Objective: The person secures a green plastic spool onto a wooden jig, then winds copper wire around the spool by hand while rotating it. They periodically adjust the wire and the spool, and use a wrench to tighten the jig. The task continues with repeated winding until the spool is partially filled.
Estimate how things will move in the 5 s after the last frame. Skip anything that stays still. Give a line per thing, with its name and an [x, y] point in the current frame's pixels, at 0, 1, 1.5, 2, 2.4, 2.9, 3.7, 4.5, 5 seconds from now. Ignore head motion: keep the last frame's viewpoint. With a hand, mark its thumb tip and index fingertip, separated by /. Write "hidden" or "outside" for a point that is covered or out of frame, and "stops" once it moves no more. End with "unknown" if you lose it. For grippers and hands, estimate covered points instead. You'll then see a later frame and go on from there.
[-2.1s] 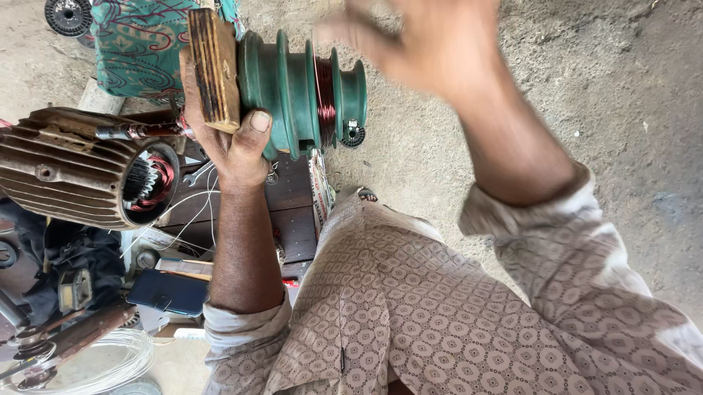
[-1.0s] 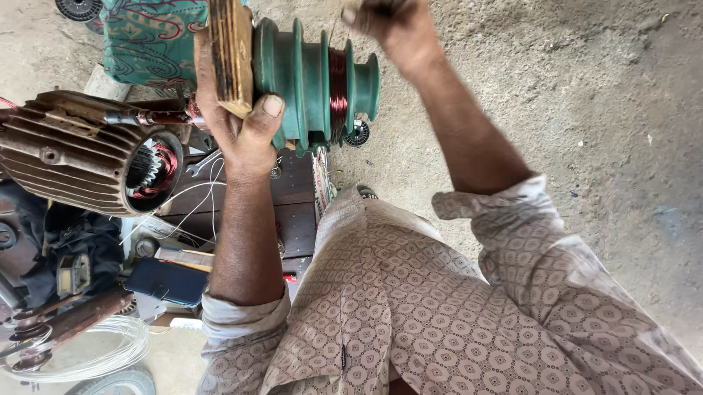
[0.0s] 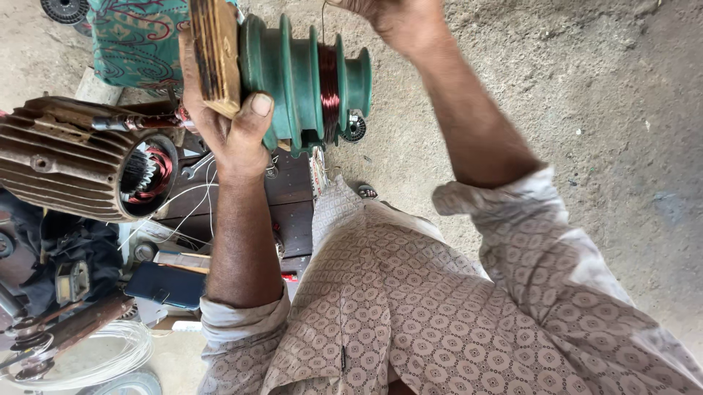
left hand: [265, 106]/[196, 41] [269, 106]/[206, 37] [264, 109]/[193, 42] [264, 111]/[190, 48] [264, 109]/[192, 41] [263, 107]/[191, 39] [262, 110]/[192, 40] [254, 108]/[188, 57] [263, 107]/[190, 44]
right hand: [338, 20]/[353, 23] [351, 42]/[348, 49] [347, 163]/[369, 171] [344, 62]/[345, 68] [331, 182]/[346, 189] [333, 20]/[345, 36] outside [346, 30]/[361, 34] [332, 178]/[348, 188]

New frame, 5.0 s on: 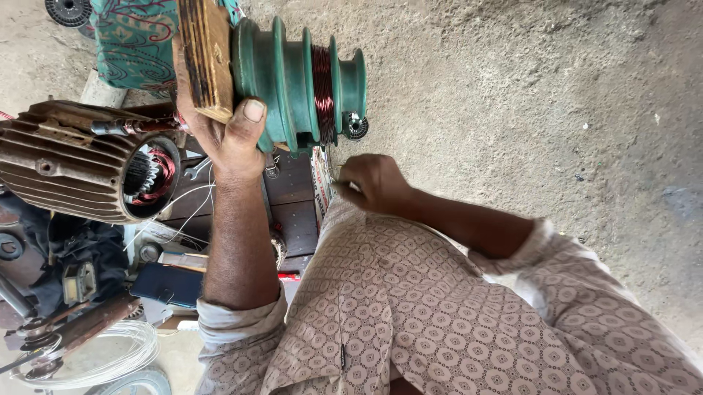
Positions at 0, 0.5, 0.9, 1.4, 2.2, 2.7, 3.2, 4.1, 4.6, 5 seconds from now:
green stepped spool on wooden board: [277, 83] [280, 81] [279, 81] [275, 80] [276, 77] [277, 77] [276, 78] [287, 72] stops
copper wire coil: [323, 93] [325, 91] [326, 93] [322, 90] [323, 88] [325, 88] [330, 85] [338, 81] stops
left hand: [259, 111]/[186, 49] [259, 105]/[183, 49] [260, 110]/[197, 47] [257, 104]/[187, 45] [257, 98]/[190, 32] [256, 98]/[192, 38] [258, 102]/[192, 40] [271, 99]/[200, 19] [270, 100]/[205, 14] [266, 97]/[194, 21]
right hand: [333, 179]/[348, 188] [322, 8]/[332, 12] [332, 179]/[348, 191] outside/[347, 12] [340, 26]/[354, 22] [333, 176]/[344, 183] unknown

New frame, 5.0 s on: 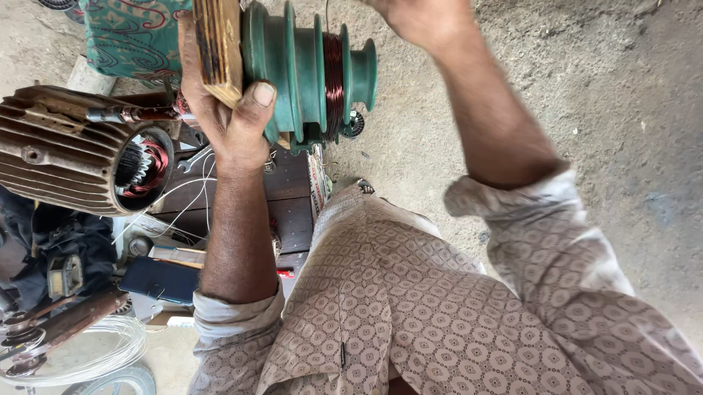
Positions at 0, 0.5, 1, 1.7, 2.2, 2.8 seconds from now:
green stepped spool on wooden board: [289, 70] [293, 68] [292, 68] [290, 72] [283, 64] [257, 97]
copper wire coil: [338, 83] [341, 82] [339, 80] [336, 85] [324, 80] [298, 89]
left hand: [270, 95]/[196, 13] [276, 96]/[212, 5] [274, 93]/[197, 8] [269, 104]/[196, 12] [353, 126]/[321, 114] [321, 113]/[311, 111]

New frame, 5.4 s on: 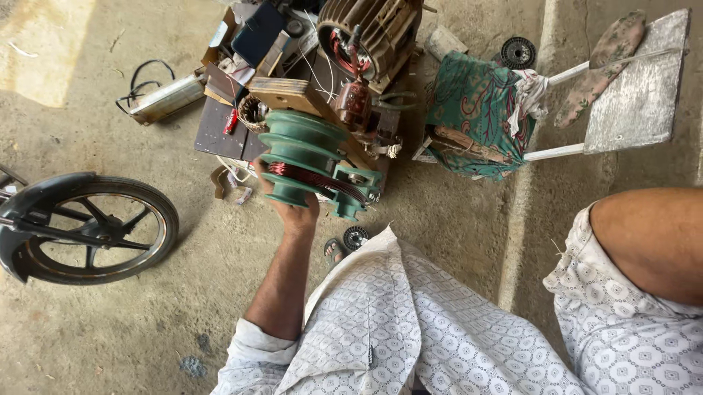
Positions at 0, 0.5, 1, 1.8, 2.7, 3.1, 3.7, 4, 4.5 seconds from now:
green stepped spool on wooden board: [302, 140] [304, 137] [315, 139] [362, 139] [372, 145] [384, 150] [385, 152] [382, 149] [370, 151]
copper wire coil: [299, 174] [300, 165] [312, 168] [356, 169] [339, 179] [345, 181] [349, 186] [348, 182] [326, 182]
left hand: [304, 173]/[280, 154] [301, 158]/[279, 146] [316, 155]/[291, 144] [342, 171]/[326, 146] [354, 196]/[347, 167] [352, 190]/[341, 150] [353, 199]/[345, 167] [357, 181]/[340, 146] [294, 206]/[296, 205]

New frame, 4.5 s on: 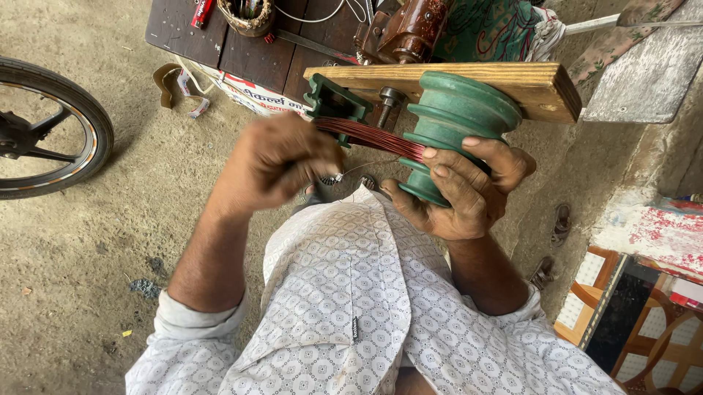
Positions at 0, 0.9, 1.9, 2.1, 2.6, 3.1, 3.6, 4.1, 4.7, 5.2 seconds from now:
green stepped spool on wooden board: [457, 114] [460, 113] [449, 104] [438, 100] [364, 109] [282, 152] [292, 114] [305, 70] [337, 27] [334, 34]
copper wire coil: [384, 140] [407, 145] [393, 135] [375, 129] [318, 149] [271, 203] [281, 156] [292, 110] [322, 78] [321, 80]
steel wrench: outside outside outside outside outside outside [349, 5] outside outside outside
left hand: [337, 164]/[337, 162] [385, 153]/[405, 112] [381, 136]/[380, 115] [177, 56]/[210, 55] [308, 194]/[304, 173] [335, 194]/[293, 166] [329, 149]/[311, 124] [339, 107]/[347, 108] [376, 73]/[371, 57] [375, 74]/[371, 62]
right hand: [385, 184]/[433, 167] [389, 181]/[438, 167] [376, 173]/[419, 154] [365, 166]/[405, 152] [328, 257]/[331, 202] [411, 28]/[410, 27] [341, 55]/[333, 35] [349, 29]/[356, 7] [355, 19]/outside [334, 15]/outside

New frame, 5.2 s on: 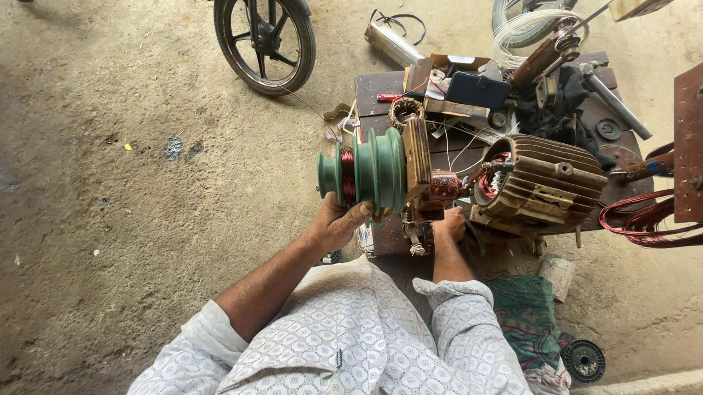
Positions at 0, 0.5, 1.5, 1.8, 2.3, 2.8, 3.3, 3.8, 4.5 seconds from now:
green stepped spool on wooden board: [380, 170] [366, 171] [343, 170] [341, 167] [347, 169] [346, 174] [347, 162] [343, 170] [365, 177]
copper wire coil: [348, 174] [335, 176] [309, 172] [308, 170] [315, 171] [314, 179] [312, 165] [310, 174] [332, 180]
steel wrench: [448, 209] [441, 210] [435, 250] [502, 240] [437, 194] [437, 216] [415, 205] [484, 211] [421, 224]
left hand: [370, 207]/[382, 207] [356, 213]/[368, 209] [330, 210]/[339, 202] [328, 206]/[339, 198] [337, 207]/[348, 202] [339, 215]/[349, 211] [334, 196]/[345, 195] [334, 211]/[343, 202] [358, 211]/[365, 213]
right hand: [428, 199]/[453, 209] [422, 218]/[436, 219] [441, 251]/[440, 250] [531, 267]/[534, 265] [450, 193]/[457, 187] [441, 243]/[445, 242] [415, 225]/[423, 230] [514, 210]/[554, 202] [419, 243]/[433, 250]

